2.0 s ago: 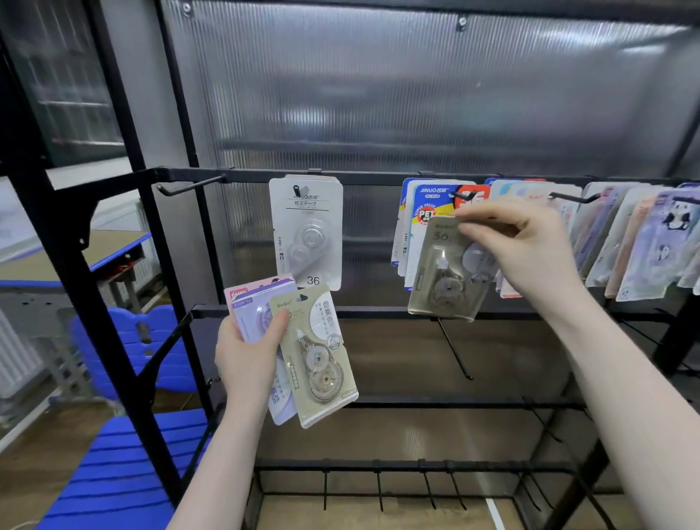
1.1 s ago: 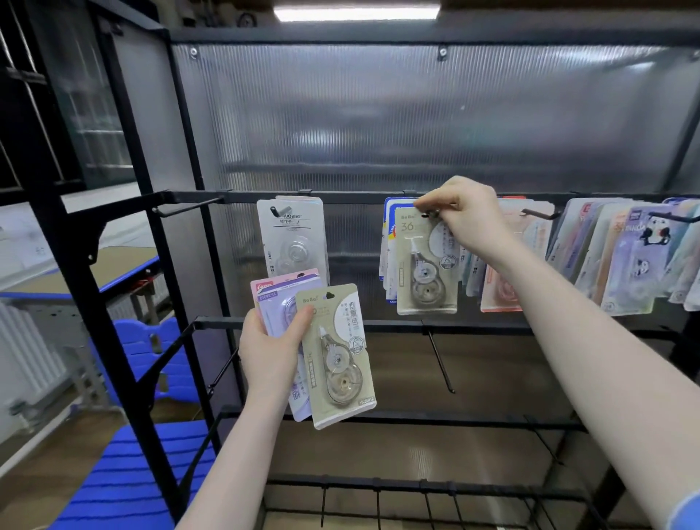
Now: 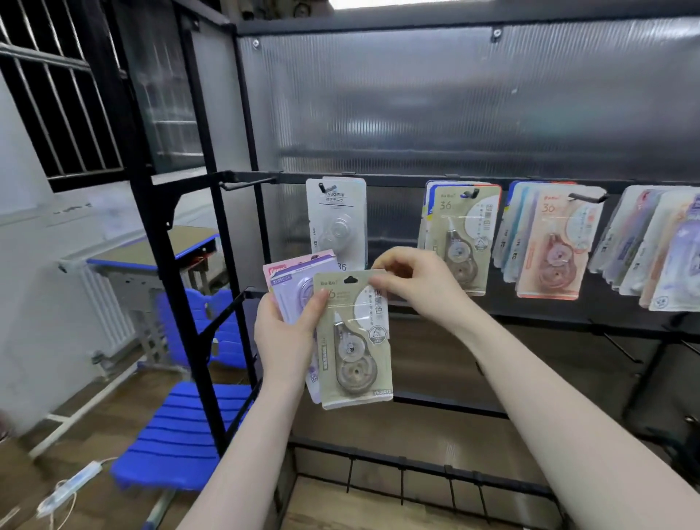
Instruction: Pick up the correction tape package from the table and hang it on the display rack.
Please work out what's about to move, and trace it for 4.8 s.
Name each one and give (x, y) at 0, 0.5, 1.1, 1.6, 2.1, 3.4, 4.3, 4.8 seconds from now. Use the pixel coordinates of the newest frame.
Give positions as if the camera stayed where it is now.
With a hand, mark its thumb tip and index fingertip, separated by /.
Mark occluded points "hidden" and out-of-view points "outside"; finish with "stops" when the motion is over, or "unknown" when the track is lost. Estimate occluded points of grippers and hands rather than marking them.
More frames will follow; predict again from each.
olive correction tape package: (353, 339) (324, 237) (333, 227) (332, 225) (332, 225) hidden hidden hidden
purple correction tape package: (297, 306) (249, 313) (253, 297) (278, 277) (299, 268) (337, 239) (350, 235) hidden
pink panda correction tape package: (279, 269) (201, 256) (209, 243) (227, 230) (242, 237) (250, 290) (301, 237) (335, 232)
left hand: (322, 287)/(304, 290) (235, 271)/(227, 278) (241, 256)/(231, 263) (262, 238)/(254, 242) (278, 241)/(269, 243) (245, 263)/(249, 264) (297, 191)/(297, 191) (325, 193)/(324, 199)
right hand: (370, 280)/(373, 279) (332, 174)/(326, 175) (353, 181)/(354, 182) (323, 297)/(325, 299) (341, 304)/(346, 296) (335, 178)/(324, 178) (387, 255)/(386, 235) (415, 301)/(417, 278)

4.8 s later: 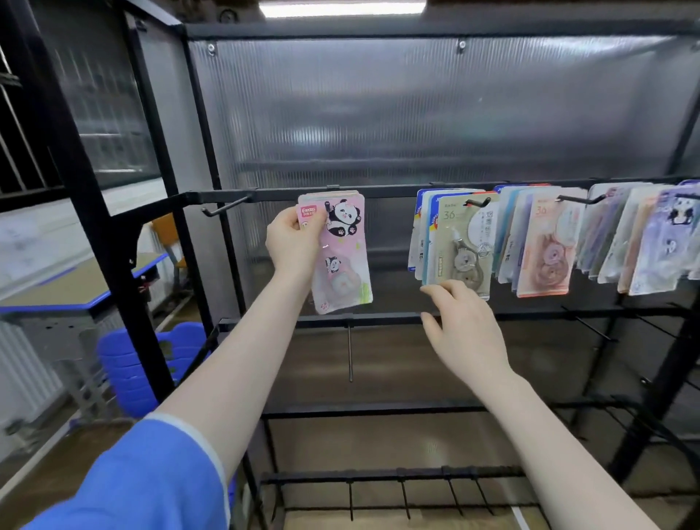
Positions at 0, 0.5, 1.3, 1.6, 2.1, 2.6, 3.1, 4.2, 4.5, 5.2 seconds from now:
left hand: (321, 211)/(321, 218) (315, 281)/(280, 272) unknown
right hand: (429, 316)/(427, 292) (431, 351)/(429, 324) outside unknown

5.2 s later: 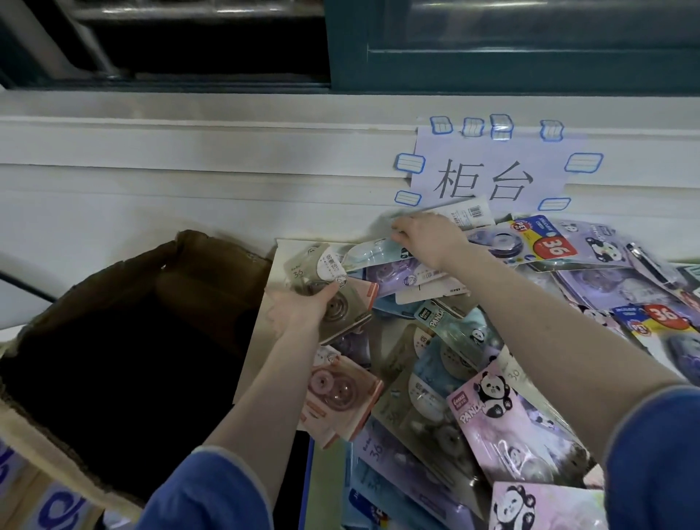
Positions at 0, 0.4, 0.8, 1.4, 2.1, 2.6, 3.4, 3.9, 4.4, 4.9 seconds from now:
teal panda correction tape package: (377, 252) (375, 258) (402, 267) (429, 276) (487, 290) (548, 307) (642, 345) outside hidden hidden
teal panda correction tape package: hidden hidden hidden hidden (397, 244) (481, 261) hidden hidden hidden hidden
peach correction tape package: (363, 301) (366, 298) (355, 309) (352, 303) (370, 281) (450, 300) (526, 308) hidden hidden hidden
olive correction tape package: (326, 286) (329, 284) (335, 270) (322, 264) (344, 225) (427, 240) (494, 245) outside hidden hidden
left hand: (337, 282)/(282, 295) (346, 276)/(318, 288) (357, 252)/(315, 265) (342, 250)/(321, 258) (385, 240)/(337, 217) (459, 260)/(451, 233) (545, 272)/(498, 218) outside unknown
right hand: (392, 229)/(398, 229) (387, 257)/(391, 243) (404, 262)/(421, 239) (445, 274)/(444, 239) (510, 277)/(512, 237) (568, 265)/(555, 260) (662, 299)/(672, 318) outside unknown

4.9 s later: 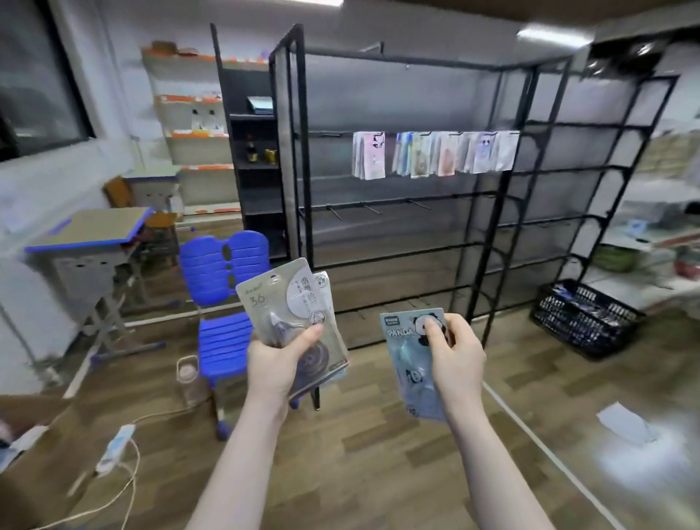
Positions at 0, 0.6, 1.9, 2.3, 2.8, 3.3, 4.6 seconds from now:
teal panda correction tape package: (418, 364) (399, 214) (393, 148) (379, 151) (382, 146) stops
teal panda correction tape package: (325, 301) (363, 191) (368, 152) (367, 156) (371, 161) (376, 158) (362, 147)
peach correction tape package: hidden (369, 230) (372, 180) (371, 184) (371, 183) (364, 183) (337, 184)
olive correction tape package: (292, 328) (344, 208) (353, 164) (352, 169) (353, 170) (352, 181) (326, 180)
left hand: (319, 332)/(300, 314) (358, 208)/(345, 198) (366, 165)/(353, 158) (365, 170)/(352, 163) (365, 172)/(354, 165) (363, 182)/(354, 177) (340, 180)/(325, 175)
right hand: (432, 321)/(427, 333) (410, 198)/(408, 205) (394, 129)/(390, 122) (381, 136)/(376, 132) (385, 139)/(382, 139) (381, 150)/(379, 148) (364, 149)/(365, 143)

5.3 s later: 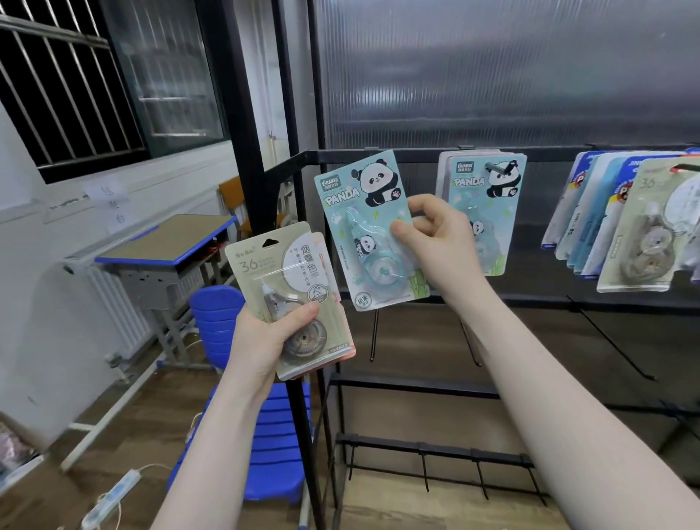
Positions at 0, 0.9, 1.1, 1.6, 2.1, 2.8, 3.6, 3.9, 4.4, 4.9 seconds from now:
teal panda correction tape package: (372, 231) (374, 209) (366, 195) (366, 195) (366, 195) hidden hidden hidden hidden hidden
peach correction tape package: (338, 306) (337, 300) (352, 307) (378, 279) (369, 230) (390, 217) hidden hidden hidden hidden
olive correction tape package: (290, 301) (284, 297) (298, 300) (307, 295) (304, 298) (336, 234) (370, 208) (377, 216) hidden hidden
left hand: (317, 310)/(304, 279) (321, 313)/(305, 281) (322, 313)/(314, 281) (315, 288)/(320, 270) (323, 300)/(310, 273) (326, 177)/(331, 178) (363, 196)/(337, 199) (323, 323)/(282, 286) unknown
right hand: (393, 224)/(392, 215) (399, 204)/(397, 196) (395, 207)/(385, 202) (390, 223)/(392, 214) (379, 166)/(373, 160) (430, 199)/(426, 186) (473, 314)/(475, 289) (419, 353)/(428, 319) outside unknown

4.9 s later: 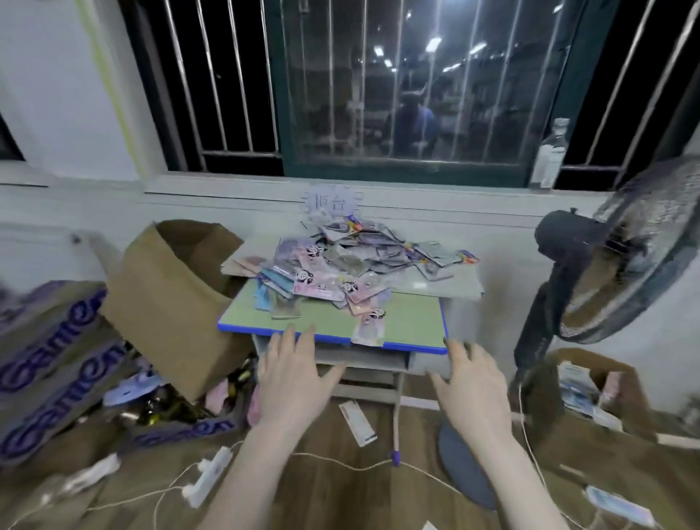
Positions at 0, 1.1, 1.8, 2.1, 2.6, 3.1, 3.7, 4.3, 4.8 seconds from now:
pink panda correction tape package: (315, 262) (315, 262) (315, 265) (323, 276) (324, 271) (325, 273) (315, 268) (308, 258) (389, 281)
pink panda and peach correction tape packages: (364, 288) (364, 288) (359, 295) (359, 295) (362, 292) (364, 290) (364, 293) (353, 265) (428, 309)
left hand: (343, 353)/(308, 315) (326, 284)/(321, 255) (319, 260)/(292, 241) (320, 262)/(296, 249) (321, 258)/(317, 252) (323, 262)/(317, 257) (311, 253)/(309, 253) (303, 235)/(303, 236) (390, 254)/(384, 255)
right hand: (429, 363)/(447, 333) (359, 286)/(378, 280) (357, 303)/(360, 283) (362, 301)/(355, 279) (361, 300)/(367, 275) (351, 282)/(369, 279) (363, 277)/(369, 279) (354, 253)/(355, 255) (445, 295)/(440, 291)

